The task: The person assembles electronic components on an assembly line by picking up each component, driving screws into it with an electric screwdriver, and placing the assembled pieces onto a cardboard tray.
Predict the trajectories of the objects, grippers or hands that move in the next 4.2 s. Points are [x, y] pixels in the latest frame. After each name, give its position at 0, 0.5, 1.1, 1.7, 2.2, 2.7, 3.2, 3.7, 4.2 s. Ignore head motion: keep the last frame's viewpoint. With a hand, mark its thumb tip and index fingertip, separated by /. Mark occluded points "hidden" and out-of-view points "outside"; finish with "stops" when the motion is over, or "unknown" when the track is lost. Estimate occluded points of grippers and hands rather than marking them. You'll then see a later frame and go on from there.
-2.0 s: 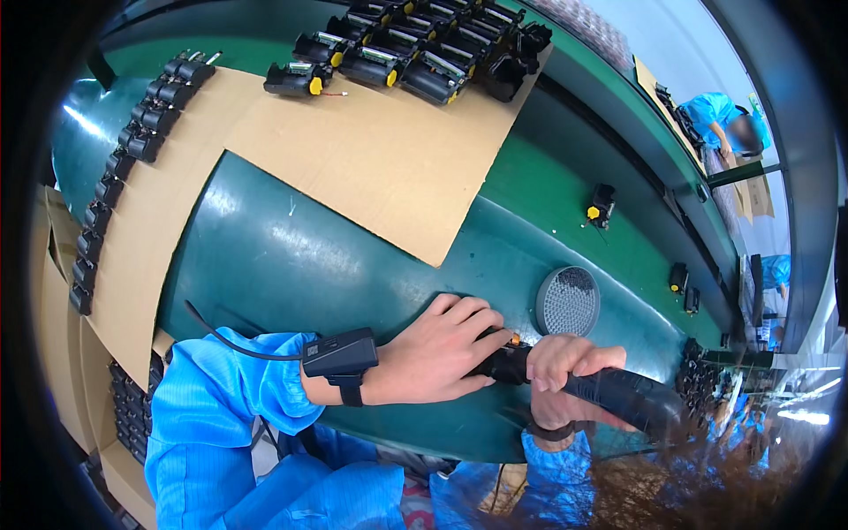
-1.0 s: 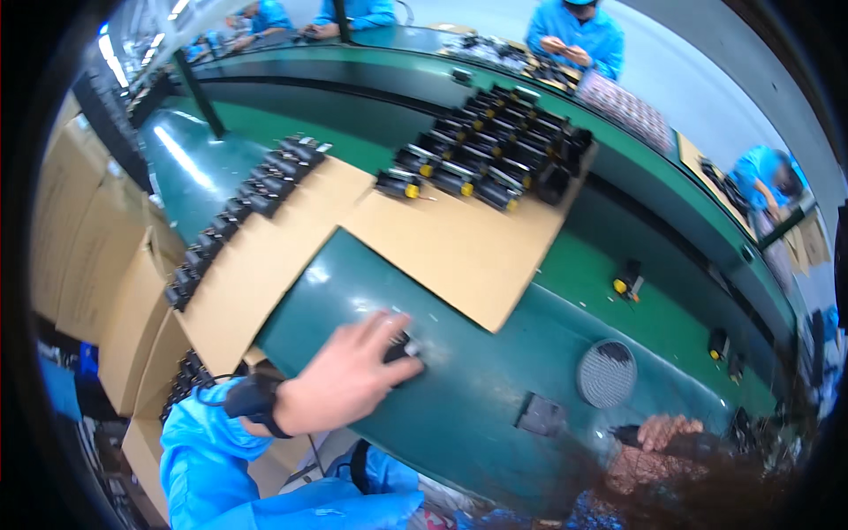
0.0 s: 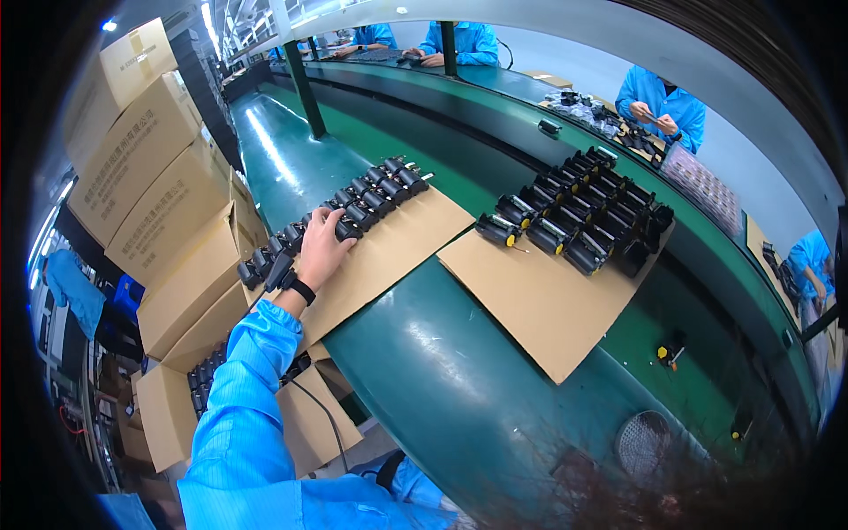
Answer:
black electric screwdriver: [685, 514] [686, 515] [686, 517] [686, 516] [705, 475] [696, 464] [692, 466] [660, 501] [659, 499]
black component with yellow gear: [672, 350] [672, 350] [652, 345] [592, 468] [588, 467] stops
left hand: [352, 241]/[341, 208] [585, 345]/[614, 312] [633, 331]/[649, 332] [559, 485]/[588, 454] [546, 481]/[591, 454] [546, 479]/[586, 459] stops
right hand: outside/[699, 503] outside/[694, 500] outside/[693, 501] outside/[693, 501] [719, 510]/[702, 449] [714, 495]/[691, 441] [700, 503]/[683, 445] outside/[660, 482] outside/[659, 477]

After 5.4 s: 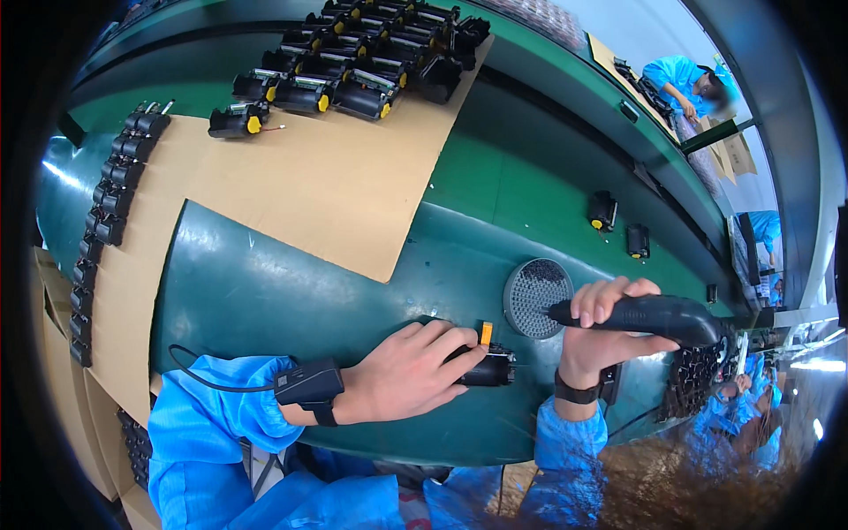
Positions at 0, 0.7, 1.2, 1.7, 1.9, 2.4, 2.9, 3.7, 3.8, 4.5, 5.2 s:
black electric screwdriver: [636, 315] [624, 307] [623, 367] [594, 372] [595, 376] [587, 390] [619, 376] hidden hidden hidden [643, 352]
black component with yellow gear: [484, 366] [482, 365] [482, 367] [481, 367] [481, 368] [480, 370] [483, 367] [284, 359] [251, 357] [106, 249] [105, 261]
black component with yellow gear: [603, 211] [603, 211] [603, 211] [603, 211] [603, 211] [603, 211] [603, 211] [603, 211] [603, 211] [603, 211] [488, 164]
left hand: [456, 388]/[481, 347] [458, 388]/[481, 347] [461, 385]/[474, 336] [463, 386]/[473, 336] [462, 386]/[472, 336] [462, 389]/[473, 338] [462, 385]/[479, 336] [285, 382]/[311, 344] [253, 362]/[248, 300] [123, 254]/[98, 220] [490, 162]/[536, 168]
right hand: [679, 352]/[632, 285] [663, 338]/[608, 279] [683, 401]/[629, 343] [642, 409]/[576, 348] [639, 415]/[574, 351] [617, 442]/[552, 364] [666, 411]/[606, 354] [683, 378]/[653, 338] [682, 379]/[651, 339] [675, 376]/[645, 340] [668, 375]/[628, 333]

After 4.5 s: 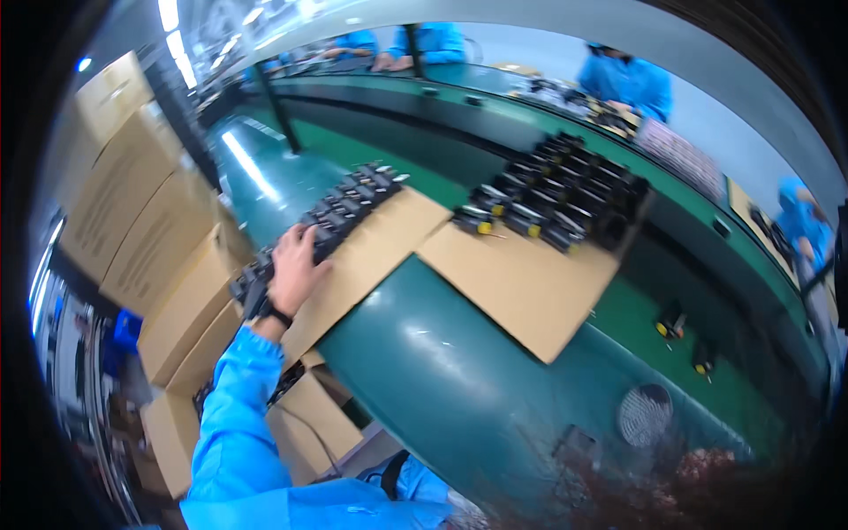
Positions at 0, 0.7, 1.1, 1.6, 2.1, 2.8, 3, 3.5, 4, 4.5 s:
black electric screwdriver: hidden [709, 469] [712, 469] [709, 465] [716, 457] [709, 443] [710, 439] [678, 479] [669, 473] [661, 476]
black component with yellow gear: [670, 322] [660, 316] [638, 301] [603, 452] [593, 446] [589, 445] stops
left hand: [323, 260]/[313, 224] [634, 301]/[667, 310] [610, 299]/[634, 275] [554, 462]/[597, 436] [549, 460]/[589, 435] [548, 466]/[588, 440] [550, 465]/[587, 437] stops
right hand: [730, 494]/[714, 460] [725, 495]/[702, 450] [727, 496]/[702, 450] [731, 490]/[707, 446] [736, 491]/[717, 431] [727, 473]/[706, 422] [725, 468]/[701, 420] [703, 519]/[682, 457] [690, 514]/[670, 452] [674, 519]/[658, 455]

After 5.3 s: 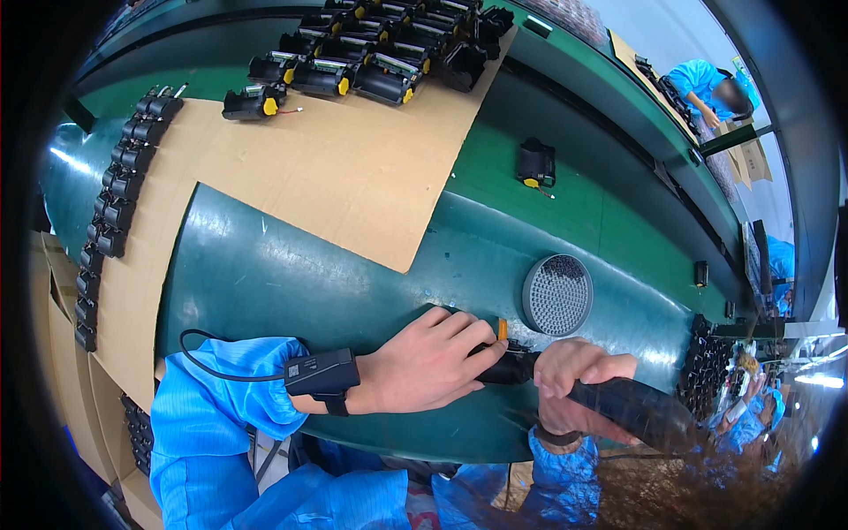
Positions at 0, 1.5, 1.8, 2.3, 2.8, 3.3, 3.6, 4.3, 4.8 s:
black electric screwdriver: [613, 399] [647, 325] [647, 323] [648, 324] [613, 395] [603, 387] [605, 377] [663, 380] [656, 381]
black component with yellow gear: [500, 366] [497, 363] [497, 361] [496, 363] [494, 362] [494, 364] [493, 362] [465, 369] [319, 333]
left hand: [473, 383]/[498, 344] [471, 383]/[497, 344] [471, 381]/[495, 340] [470, 382]/[496, 343] [474, 382]/[496, 330] [475, 381]/[495, 332] [474, 381]/[497, 330] [444, 394]/[472, 337] [312, 369]/[341, 340]
right hand: [637, 450]/[594, 374] [682, 360]/[645, 297] [683, 359]/[647, 295] [679, 357]/[638, 295] [661, 443]/[618, 374] [641, 436]/[590, 359] [631, 427]/[574, 354] [699, 409]/[673, 359] [683, 424]/[659, 372]

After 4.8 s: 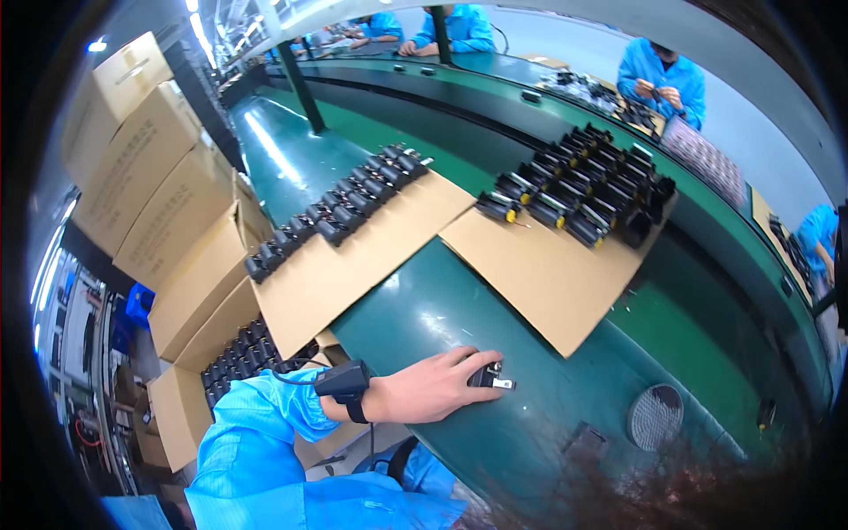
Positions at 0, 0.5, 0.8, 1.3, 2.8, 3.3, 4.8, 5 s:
black electric screwdriver: [704, 496] [698, 498] [694, 499] hidden hidden hidden [700, 510] [701, 517]
black component with yellow gear: [485, 375] [312, 256] [334, 232] [342, 234] [319, 259] [324, 245] stops
left hand: [462, 398]/[499, 385] [320, 267]/[306, 237] [345, 251]/[334, 211] [384, 268]/[378, 236] [330, 267]/[311, 237] [343, 240]/[325, 217] [610, 310]/[651, 285] [617, 285]/[650, 280]

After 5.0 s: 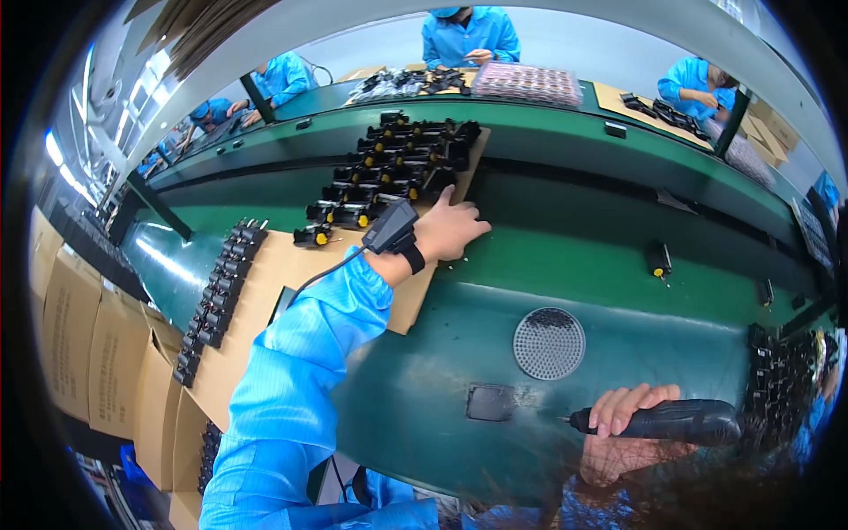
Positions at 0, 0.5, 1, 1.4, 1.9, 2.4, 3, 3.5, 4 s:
black electric screwdriver: [657, 421] [658, 419] [653, 406] [669, 427] [697, 447] [694, 431] [678, 433] [666, 391] [629, 343]
black component with yellow gear: hidden [501, 251] [487, 260] [449, 235] [643, 395] [645, 389] [645, 389] hidden hidden
black component with yellow gear: [659, 260] [659, 260] [659, 260] [659, 260] [659, 260] [643, 259] [513, 380] [477, 387] [459, 372]
left hand: [454, 246]/[486, 224] [500, 273]/[509, 222] [474, 269]/[493, 234] [446, 260]/[447, 210] [617, 410]/[648, 371] [602, 250]/[638, 250] [491, 404]/[509, 359] [478, 425]/[500, 383] [476, 428]/[491, 391]
right hand: [698, 447]/[648, 399] [698, 446]/[646, 401] [695, 426]/[644, 384] [714, 453]/[671, 406] [730, 476]/[701, 436] [728, 451]/[700, 414] [722, 449]/[683, 412] [721, 431]/[671, 347] [670, 370]/[615, 322]

